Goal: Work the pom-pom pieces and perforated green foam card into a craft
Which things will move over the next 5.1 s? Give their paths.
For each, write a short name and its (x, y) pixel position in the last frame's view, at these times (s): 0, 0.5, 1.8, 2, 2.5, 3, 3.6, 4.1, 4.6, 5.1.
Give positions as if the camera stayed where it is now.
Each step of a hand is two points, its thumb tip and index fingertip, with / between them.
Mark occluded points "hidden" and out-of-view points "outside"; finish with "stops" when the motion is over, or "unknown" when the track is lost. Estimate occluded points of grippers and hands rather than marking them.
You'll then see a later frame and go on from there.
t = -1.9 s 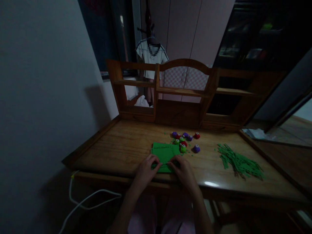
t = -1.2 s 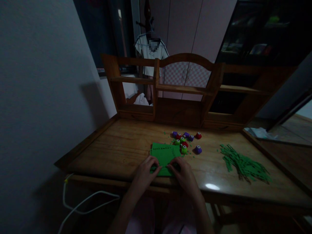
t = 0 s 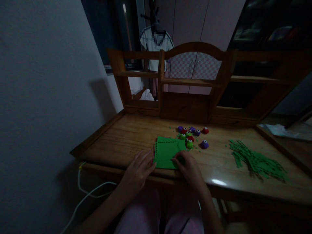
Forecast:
left hand: (145, 170)/(158, 164) (155, 179)/(162, 166) (173, 181)/(174, 162) (159, 180)/(163, 163) (153, 181)/(158, 164) (167, 182)/(169, 163) (151, 180)/(157, 165) (150, 179)/(156, 165) (147, 160)/(150, 157) (158, 156)/(159, 149)
right hand: (175, 159)/(176, 159) (177, 163)/(171, 155) (186, 170)/(178, 159) (186, 169)/(179, 159) (172, 173)/(164, 164) (188, 172)/(180, 162) (188, 170)/(180, 163) (187, 172)/(178, 163) (186, 163)/(181, 157) (160, 166)/(160, 160)

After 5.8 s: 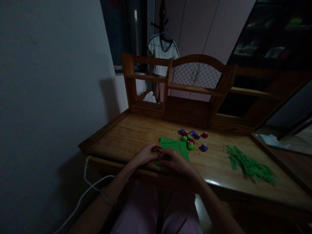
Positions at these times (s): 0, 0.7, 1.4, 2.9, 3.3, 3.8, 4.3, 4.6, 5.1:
green perforated strip: hidden hidden (162, 159) (168, 161) (170, 160) (176, 162) (195, 160) (237, 150) hidden
left hand: (161, 157)/(163, 150) (159, 157)/(163, 150) (161, 158)/(163, 150) (163, 159)/(163, 151) (163, 159)/(164, 152) (163, 159)/(164, 152) (163, 159)/(164, 152) (162, 156)/(164, 151) (151, 164)/(161, 162)
right hand: (161, 162)/(160, 160) (162, 166)/(161, 164) (165, 164)/(165, 164) (175, 164)/(175, 163) (178, 162)/(174, 157) (186, 165)/(185, 163) (201, 166)/(201, 167) (243, 157)/(242, 157) (188, 170)/(182, 163)

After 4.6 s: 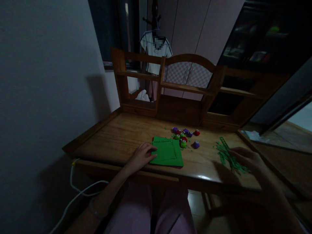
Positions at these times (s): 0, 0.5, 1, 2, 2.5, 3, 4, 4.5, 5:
left hand: (156, 154)/(157, 150) (144, 164)/(154, 162) (144, 164)/(154, 159) (162, 160)/(164, 160) (165, 158)/(164, 159) (165, 159)/(163, 159) (164, 162)/(168, 160) (149, 167)/(163, 162) (146, 169)/(156, 165)
right hand: (231, 152)/(230, 152) (181, 167)/(175, 161) (164, 166)/(158, 163) (171, 160)/(169, 158) (174, 161)/(174, 160) stops

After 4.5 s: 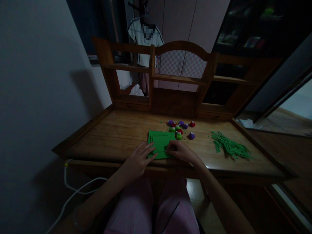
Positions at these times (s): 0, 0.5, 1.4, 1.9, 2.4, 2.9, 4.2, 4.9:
left hand: (145, 161)/(158, 155) (142, 163)/(151, 158) (156, 166)/(162, 154) (156, 166)/(162, 155) (157, 166)/(163, 154) (167, 164)/(170, 154) (147, 165)/(155, 157) (141, 160)/(144, 155)
right hand: (168, 152)/(169, 151) (168, 152)/(169, 151) (171, 150)/(170, 149) (166, 162)/(160, 153) (178, 159)/(172, 153) (177, 160)/(171, 154) (179, 164)/(171, 155) (184, 156)/(179, 150)

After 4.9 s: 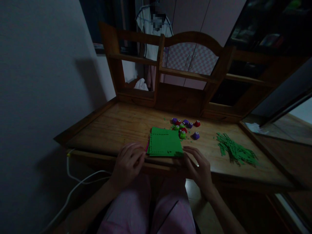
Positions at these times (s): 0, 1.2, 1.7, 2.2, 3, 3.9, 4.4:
left hand: (143, 156)/(146, 152) (152, 145)/(158, 139) (152, 146)/(158, 141) stops
right hand: (188, 157)/(183, 150) (153, 148)/(153, 148) (155, 152)/(153, 147) (153, 150)/(152, 149) (154, 152)/(152, 148) (153, 149)/(152, 149) (157, 153)/(155, 151)

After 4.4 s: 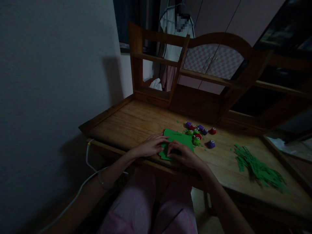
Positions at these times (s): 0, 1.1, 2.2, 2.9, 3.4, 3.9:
green perforated strip: (164, 155) (168, 154) (175, 155) (185, 155) (226, 152) hidden
left hand: (164, 150)/(171, 143) (167, 149)/(170, 143) (168, 150)/(170, 143) (168, 150)/(170, 143) (170, 154)/(170, 143) (168, 149)/(168, 148)
right hand: (170, 156)/(168, 154) (175, 158)/(171, 150) (183, 158)/(182, 156) (189, 158)/(189, 157) (229, 155)/(225, 155) unknown

